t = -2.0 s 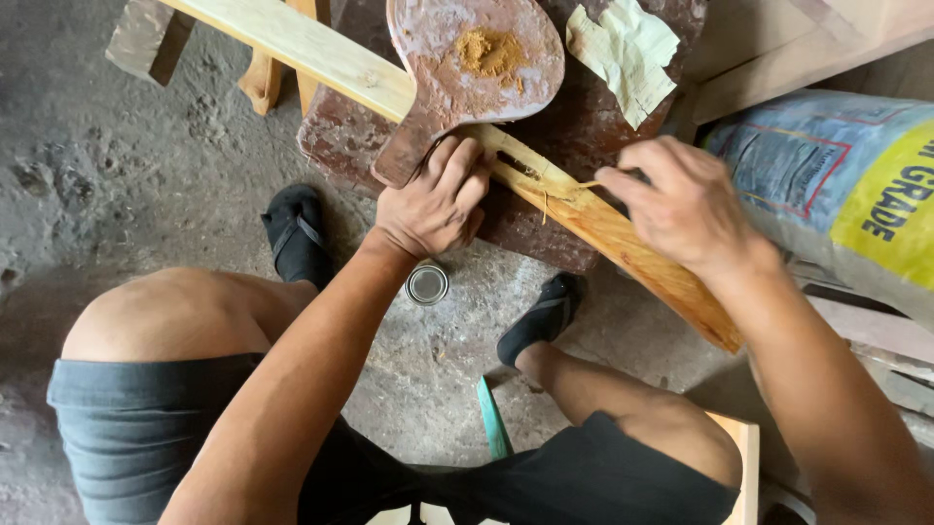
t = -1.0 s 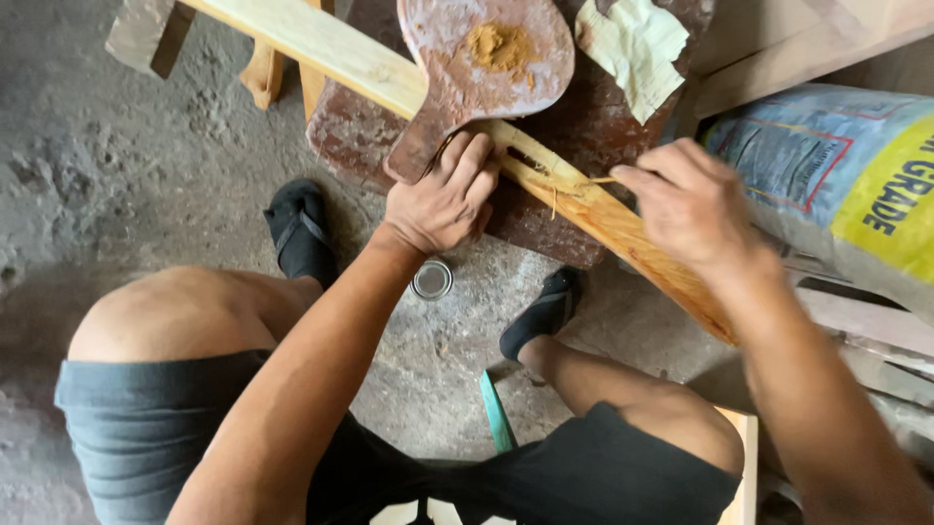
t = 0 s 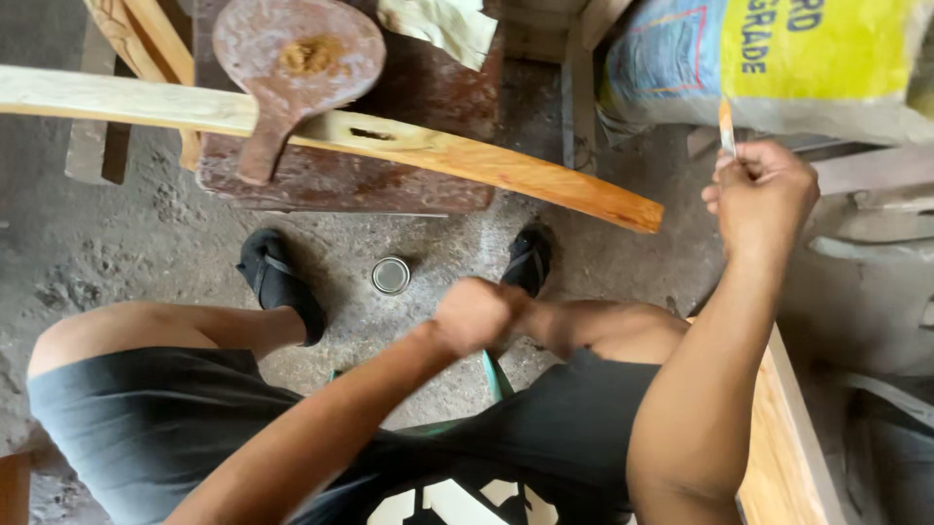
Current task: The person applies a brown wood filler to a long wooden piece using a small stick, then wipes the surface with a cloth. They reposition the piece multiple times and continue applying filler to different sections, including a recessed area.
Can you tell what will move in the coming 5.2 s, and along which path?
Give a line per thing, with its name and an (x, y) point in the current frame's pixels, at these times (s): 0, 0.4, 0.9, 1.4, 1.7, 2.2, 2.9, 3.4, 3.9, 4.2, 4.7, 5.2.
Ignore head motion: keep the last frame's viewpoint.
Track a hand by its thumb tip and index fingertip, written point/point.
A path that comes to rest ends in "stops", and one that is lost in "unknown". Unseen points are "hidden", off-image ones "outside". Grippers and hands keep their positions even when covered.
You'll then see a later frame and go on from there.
round paddle with brown wood filler: (296, 66) (296, 66) (296, 66) (268, 46) (279, 47) (275, 20) (353, 47) (470, 116) (451, 87) (441, 71) (425, 70) (418, 64)
small applicator stick: (727, 128) (789, 157) (673, 219) (635, 234) (573, 184) (332, 45) (455, 136) (629, 240) (636, 248) (628, 252) (624, 261) (617, 257)
left hand: (508, 313)/(510, 306) (482, 281)/(485, 253) (454, 232)/(456, 229) (281, 132)/(227, 144) (287, 118)/(279, 136) (274, 168)/(250, 164) (335, 185)/(318, 181) (424, 216)/(407, 208) (413, 191)/(395, 186) (408, 181)/(388, 178) (406, 177)/(380, 178) (403, 174)/(380, 173)
right hand: (728, 156)/(728, 152) (780, 188)/(779, 175) (693, 245)/(697, 238) (641, 259)/(643, 243) (589, 203)/(584, 184) (368, 87)/(347, 53) (491, 180)/(484, 161) (632, 272)/(635, 250) (638, 280)/(640, 259) (625, 283)/(627, 262) (617, 296)/(623, 274) (615, 290)/(618, 269)

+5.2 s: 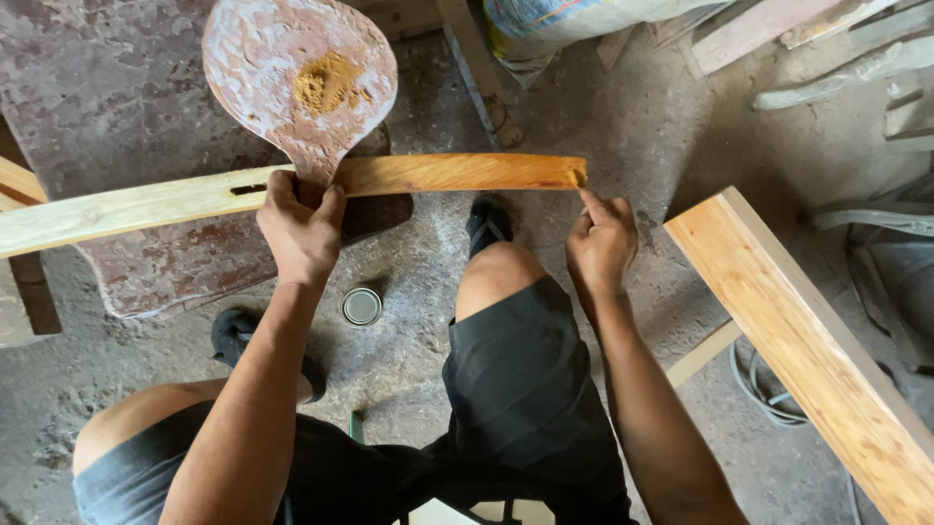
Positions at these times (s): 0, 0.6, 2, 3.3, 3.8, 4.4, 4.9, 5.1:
round paddle with brown wood filler: (301, 79) (304, 80) outside (100, 161) (136, 164) (160, 157) stops
small applicator stick: (581, 184) (580, 191) (357, 170) (333, 175) (333, 174) (306, 176) (229, 181) (176, 157)
left hand: (333, 187)/(313, 195) (335, 188)/(314, 199) outside (167, 252)/(157, 256) (205, 256)/(188, 262) (223, 256)/(216, 259) (221, 242)/(222, 257) (222, 244)/(224, 258)
right hand: (592, 216)/(586, 195) (602, 218)/(596, 200) (384, 175)/(368, 166) (364, 196)/(333, 180) (348, 208)/(341, 183) (328, 204)/(315, 181) (272, 195)/(241, 183) (219, 167)/(182, 157)

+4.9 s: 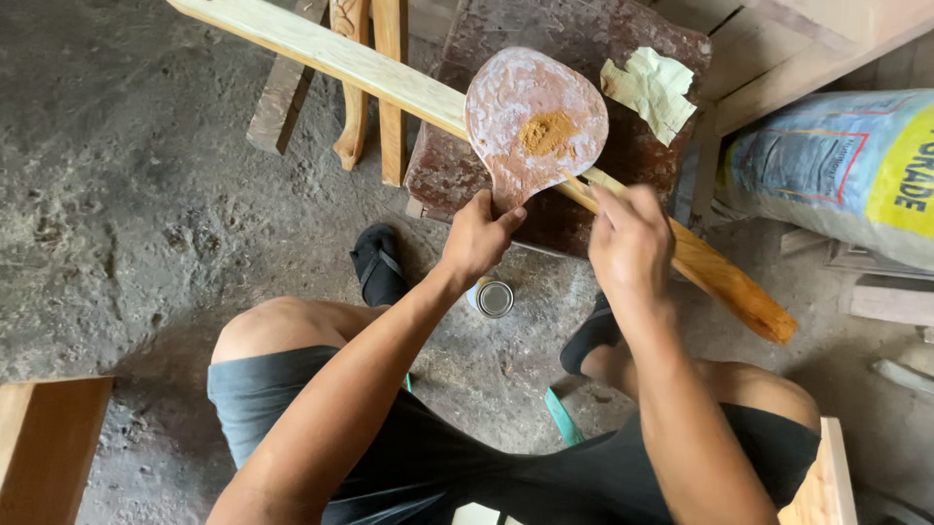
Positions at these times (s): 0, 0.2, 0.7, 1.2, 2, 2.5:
small applicator stick: (585, 181) (567, 139) (629, 174) (646, 208) (648, 203) (636, 198)
right hand: (606, 212)/(596, 190) (588, 167)/(574, 144) (644, 208)/(637, 187) (657, 235)/(650, 214) (663, 227)/(656, 210) (648, 231)/(641, 207)

